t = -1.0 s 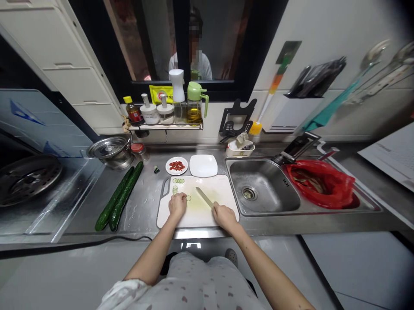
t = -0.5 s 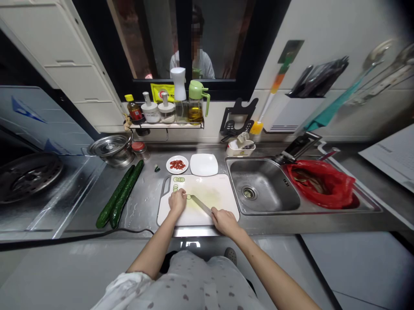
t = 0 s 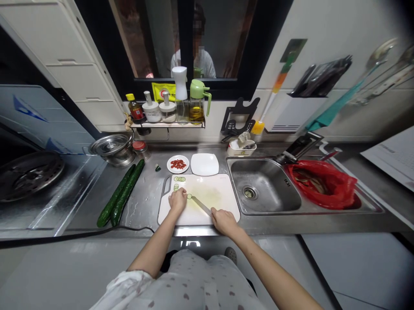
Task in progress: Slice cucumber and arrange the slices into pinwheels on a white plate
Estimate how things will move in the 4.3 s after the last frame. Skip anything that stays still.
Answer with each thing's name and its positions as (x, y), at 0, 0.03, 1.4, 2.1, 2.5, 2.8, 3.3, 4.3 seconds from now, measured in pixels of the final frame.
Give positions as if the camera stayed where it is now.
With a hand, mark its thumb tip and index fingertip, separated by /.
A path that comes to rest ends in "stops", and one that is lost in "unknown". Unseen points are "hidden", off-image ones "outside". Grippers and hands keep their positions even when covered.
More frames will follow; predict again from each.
kitchen knife: (204, 208) (204, 208) (200, 204) (201, 205) (200, 204) (200, 203) (202, 205) (212, 196)
right hand: (214, 215)/(213, 214) (214, 215)/(213, 214) (212, 212)/(208, 210) (212, 213)/(209, 211) (212, 211)/(208, 209) (212, 208)/(208, 207) (215, 212)/(210, 210) (218, 205)/(219, 205)

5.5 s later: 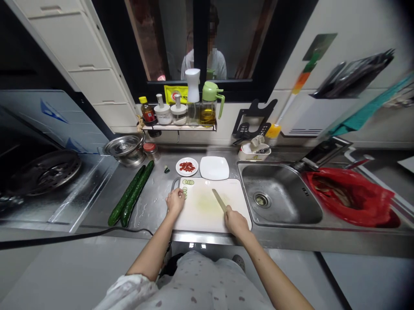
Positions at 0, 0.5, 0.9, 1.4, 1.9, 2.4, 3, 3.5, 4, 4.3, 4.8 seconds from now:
kitchen knife: (221, 202) (221, 202) (221, 201) (221, 201) (221, 202) (221, 202) (216, 209) (213, 214) stops
cucumber slice: (191, 182) (191, 182) (192, 182) (192, 182) (199, 199) stops
left hand: (183, 194)/(183, 192) (192, 183)/(192, 180) (192, 183)/(192, 181) (192, 182)/(193, 181) (197, 196)/(200, 197) (198, 197)/(201, 196) (197, 203)/(197, 200) stops
right hand: (227, 213)/(227, 212) (228, 213)/(227, 212) (229, 214)/(227, 212) (228, 214)/(227, 212) (228, 214)/(226, 211) (228, 213)/(227, 211) (225, 219)/(224, 218) (222, 224)/(221, 221) stops

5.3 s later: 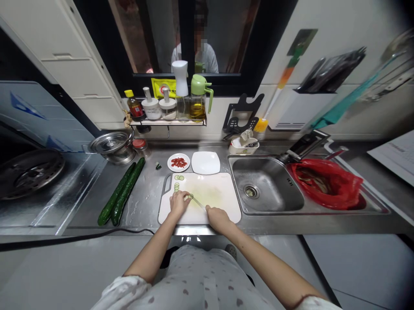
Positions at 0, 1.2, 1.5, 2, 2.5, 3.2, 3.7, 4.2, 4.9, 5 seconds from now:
kitchen knife: (202, 206) (201, 205) (200, 204) (201, 202) (208, 200) (213, 195) stops
cucumber slice: (191, 196) (191, 196) (191, 195) (190, 196) (191, 196) (192, 202) (176, 196) (177, 196) hidden hidden
left hand: (189, 198)/(189, 194) (189, 197)/(188, 196) (189, 197)/(188, 195) (189, 197)/(188, 196) (189, 198)/(190, 193) (191, 200)/(190, 201) (175, 195)/(175, 195) (174, 194)/(175, 194) (181, 179)/(181, 175) (182, 178)/(182, 174)
right hand: (212, 214)/(208, 211) (212, 213)/(208, 211) (212, 212)/(208, 210) (214, 209)/(209, 207) (217, 207)/(217, 207) (219, 203)/(219, 204) stops

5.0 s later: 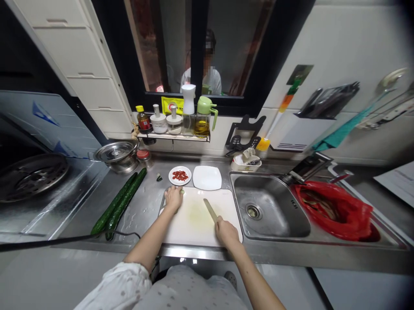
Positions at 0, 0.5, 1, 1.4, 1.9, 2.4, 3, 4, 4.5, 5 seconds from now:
kitchen knife: (212, 212) (212, 212) (212, 212) (212, 213) (212, 212) (207, 223) (205, 231) stops
cucumber slice: (182, 192) (183, 193) (192, 215) stops
left hand: (182, 192)/(182, 188) (182, 192)/(182, 192) (189, 213)/(192, 216) (194, 217)/(197, 219) (191, 219)/(192, 216) stops
right hand: (218, 223)/(218, 223) (219, 223)/(218, 222) (219, 224)/(218, 223) (218, 223)/(218, 222) (217, 223)/(217, 222) (217, 233)/(217, 233) (216, 242)/(215, 240) stops

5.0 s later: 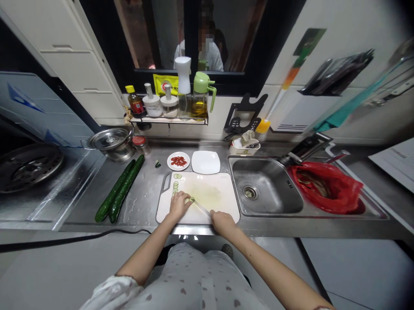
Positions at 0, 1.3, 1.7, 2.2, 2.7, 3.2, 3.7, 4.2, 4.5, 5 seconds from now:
kitchen knife: (204, 210) (203, 208) (203, 207) (204, 205) (214, 194) stops
cucumber slice: (191, 199) (191, 199) (191, 199) (191, 199) (191, 199) (193, 200) (175, 199) stops
left hand: (191, 200)/(191, 198) (191, 201)/(189, 198) (191, 200)/(189, 198) (191, 201)/(189, 198) (192, 200)/(190, 197) (191, 200)/(191, 201) (173, 198)/(173, 197) (172, 197)/(173, 196) (174, 194)/(174, 193) (178, 176)/(176, 176)
right hand: (215, 218)/(213, 217) (214, 217)/(211, 215) (215, 213)/(212, 213) (216, 209)/(213, 210) (221, 204)/(222, 203) stops

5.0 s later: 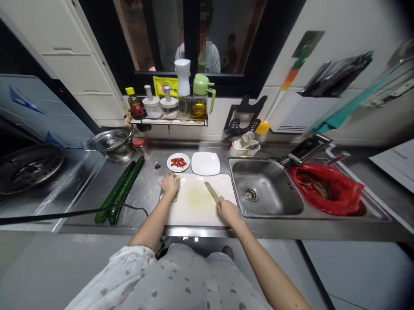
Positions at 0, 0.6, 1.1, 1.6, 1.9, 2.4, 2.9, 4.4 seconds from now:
kitchen knife: (213, 193) (213, 193) (213, 193) (213, 193) (213, 193) (207, 202) (204, 208) (203, 205)
cucumber slice: (178, 177) (178, 178) (186, 182) (192, 198) stops
left hand: (178, 178)/(175, 177) (178, 178)/(176, 177) (184, 181)/(184, 178) (190, 193)/(193, 195) (189, 193)/(192, 193) (188, 195)/(188, 193) stops
right hand: (219, 203)/(220, 203) (219, 203)/(220, 203) (220, 204)/(220, 203) (220, 204)/(219, 203) (220, 204)/(219, 203) (216, 212)/(217, 211) (213, 217)/(213, 215) (213, 213)/(211, 212)

